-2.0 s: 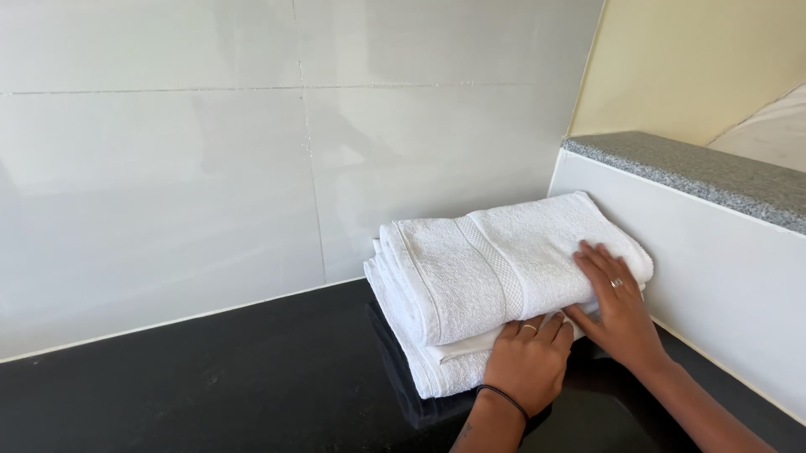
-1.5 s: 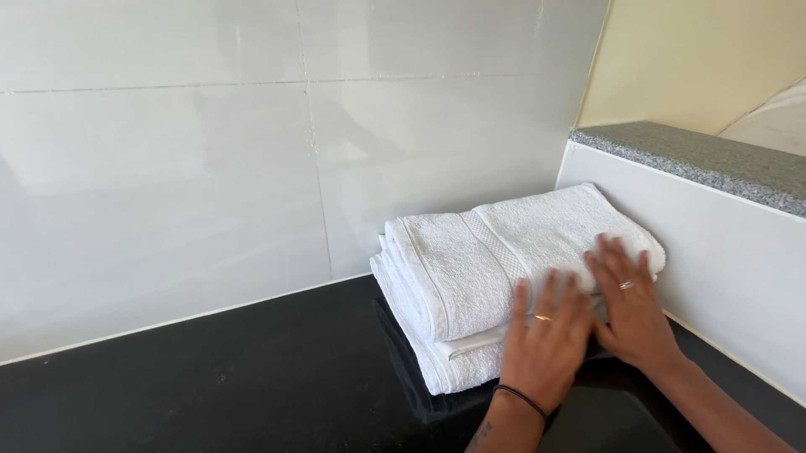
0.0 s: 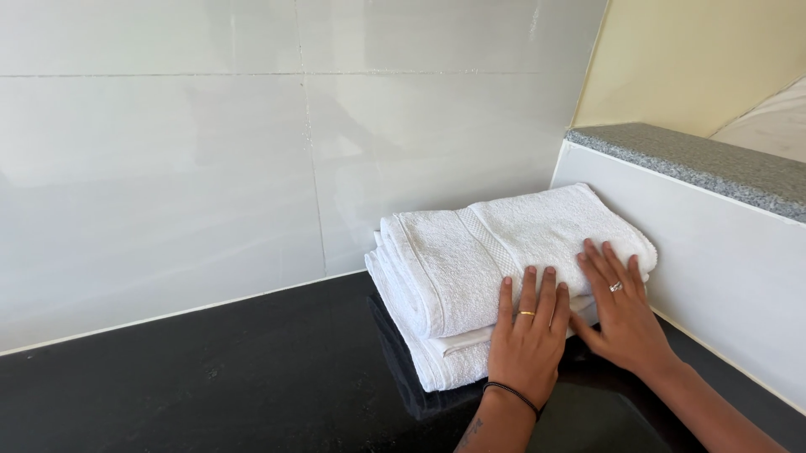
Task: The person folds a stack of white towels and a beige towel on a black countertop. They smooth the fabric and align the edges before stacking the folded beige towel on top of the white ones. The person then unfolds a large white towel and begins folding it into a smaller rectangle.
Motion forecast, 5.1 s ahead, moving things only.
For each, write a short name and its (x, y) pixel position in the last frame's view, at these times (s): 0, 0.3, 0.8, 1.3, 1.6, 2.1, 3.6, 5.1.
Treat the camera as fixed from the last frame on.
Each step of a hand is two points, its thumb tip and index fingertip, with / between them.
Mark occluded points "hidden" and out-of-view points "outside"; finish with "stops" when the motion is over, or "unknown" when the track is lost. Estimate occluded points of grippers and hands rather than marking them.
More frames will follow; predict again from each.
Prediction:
left hand: (558, 331)/(560, 283) (555, 330)/(559, 282) (549, 334)/(559, 282) (504, 311)/(509, 248) (457, 316)/(455, 269) (464, 342)/(447, 285) (486, 368)/(457, 289) (514, 275)/(478, 249)
right hand: (566, 311)/(580, 254) (577, 301)/(590, 247) (627, 284)/(645, 238) (587, 300)/(565, 261) (585, 299)/(563, 263) (470, 285)/(450, 256) (543, 304)/(558, 253) (568, 307)/(567, 254)

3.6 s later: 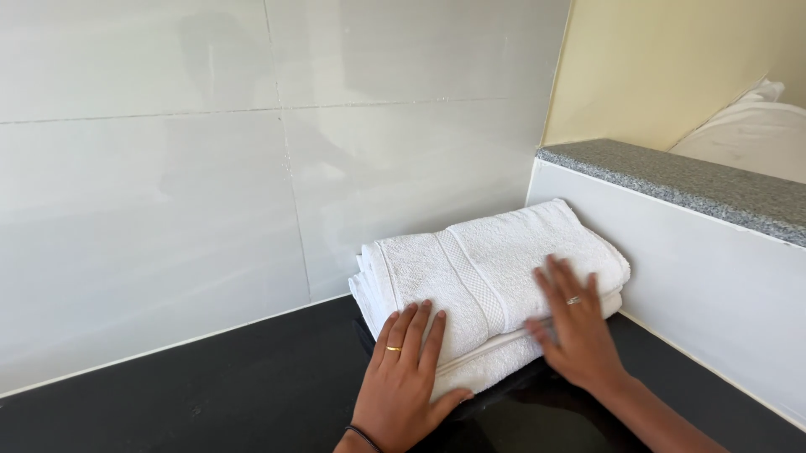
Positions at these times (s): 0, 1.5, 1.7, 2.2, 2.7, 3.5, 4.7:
left hand: (472, 391)/(439, 312) (495, 295)/(460, 269) (503, 294)/(476, 257) (474, 286)/(450, 254) (473, 283)/(449, 253) (399, 280)/(374, 254) (464, 360)/(421, 278)
right hand: (526, 321)/(537, 270) (550, 323)/(546, 271) (550, 318)/(545, 267) (473, 268)/(454, 250) (510, 240)/(502, 218) (509, 241)/(508, 218) (454, 324)/(438, 287)

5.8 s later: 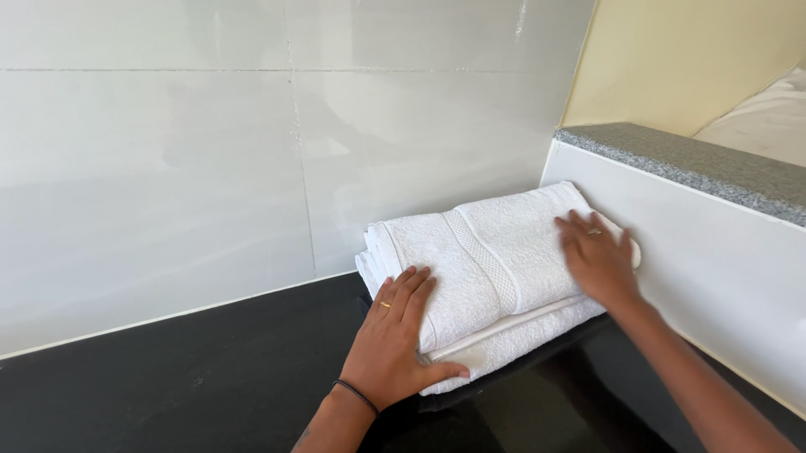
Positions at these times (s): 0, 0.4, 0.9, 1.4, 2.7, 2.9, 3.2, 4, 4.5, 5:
left hand: (473, 367)/(432, 277) (462, 347)/(424, 276) (457, 346)/(419, 279) (461, 352)/(423, 280) outside outside outside outside outside outside
right hand: (565, 237)/(557, 224) (427, 287)/(422, 258) (456, 294)/(442, 267) (566, 253)/(546, 235) (333, 445)/(328, 368) (350, 452)/(338, 381) (448, 412)/(429, 373) (469, 386)/(465, 361) (470, 405)/(477, 396) (492, 381)/(481, 375)

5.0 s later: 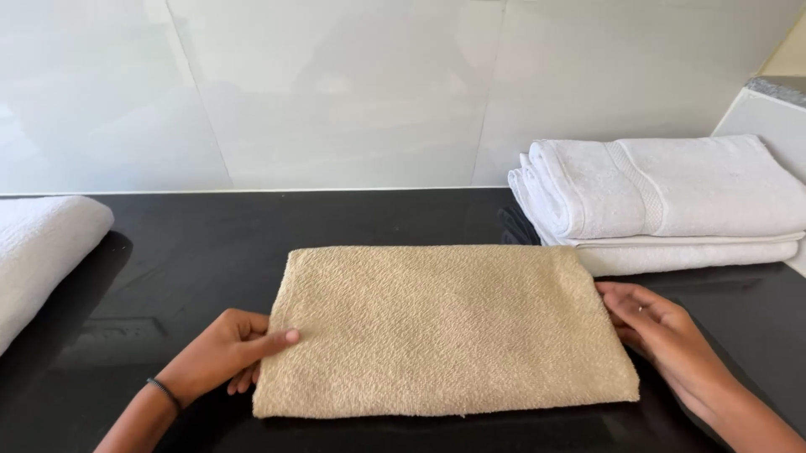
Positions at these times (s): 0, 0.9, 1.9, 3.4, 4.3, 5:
beige towel: (441, 330) (438, 331) (403, 301) (406, 294) (411, 309) (402, 309)
left hand: (291, 328)/(280, 360) (289, 330)/(265, 375) (329, 354)/(334, 355) (390, 386)/(396, 376) (294, 346)/(299, 289) (354, 375)/(360, 327)
right hand: (609, 294)/(596, 294) (566, 351)/(569, 286) (409, 303)/(413, 260) (413, 390)/(398, 368) (540, 340)/(512, 300) (517, 370)/(507, 314)

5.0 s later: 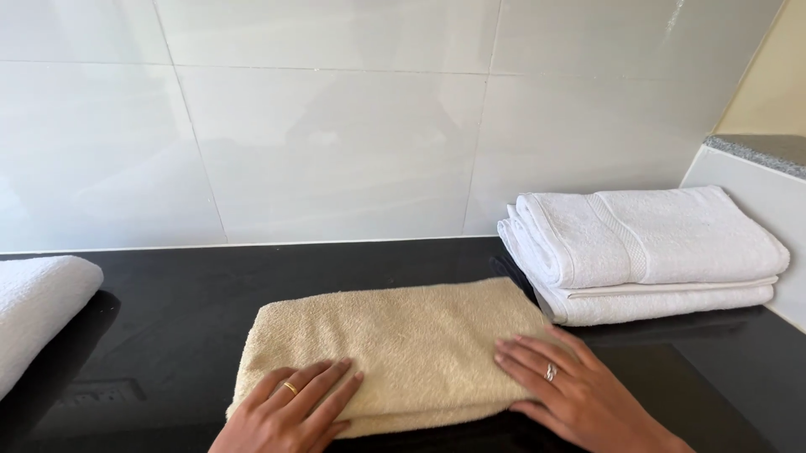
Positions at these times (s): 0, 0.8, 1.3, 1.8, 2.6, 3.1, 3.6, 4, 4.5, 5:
beige towel: (397, 355) (402, 340) (405, 324) (411, 351) (406, 365) (416, 334) (422, 341) (418, 337) (406, 337) (406, 337)
left hand: (350, 426)/(355, 375) (354, 406)/(344, 398) (290, 403)/(288, 368) (294, 417)/(284, 395) (272, 382)/(297, 338) outside/(362, 388) (337, 442)/(360, 383) (307, 408)/(334, 357) (338, 419)/(365, 384) (373, 450)/(395, 404)
right hand: (512, 415)/(500, 357) (514, 398)/(513, 387) (541, 371)/(536, 352) (555, 375)/(560, 360) (530, 403)/(521, 382) (490, 348)/(489, 294) outside outside outside outside

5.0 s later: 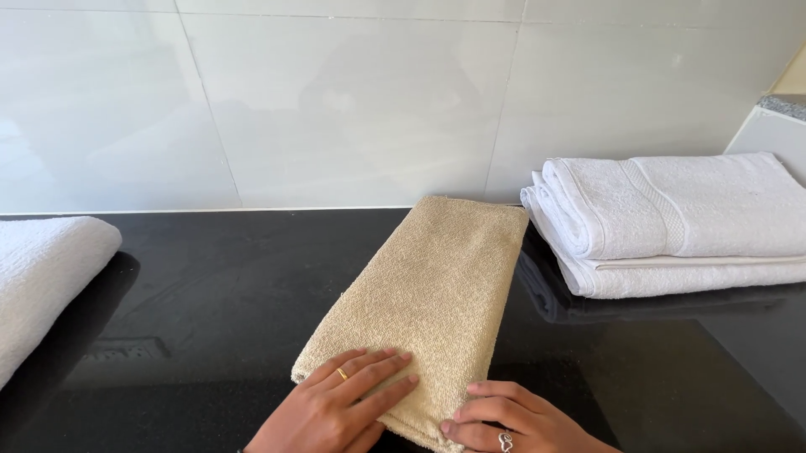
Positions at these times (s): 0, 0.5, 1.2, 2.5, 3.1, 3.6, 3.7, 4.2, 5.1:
beige towel: (423, 310) (421, 311) (417, 310) (420, 326) (400, 333) (433, 344) (431, 343) (411, 365) (637, 201)
left hand: (388, 419)/(411, 375) (408, 417)/(419, 393) (441, 421)/(460, 410) (395, 405)/(400, 376) (344, 400)/(322, 310) (320, 350)/(285, 319) (314, 342)/(266, 324) (264, 389)/(270, 340) (567, 175)/(534, 199)
right hand: outside/(449, 445) (453, 422)/(430, 390) (492, 306)/(467, 284) (456, 325)/(470, 266) (438, 423)/(433, 361) (556, 410)/(530, 362) (568, 372)/(556, 331) (586, 367)/(575, 360) (745, 178)/(752, 173)

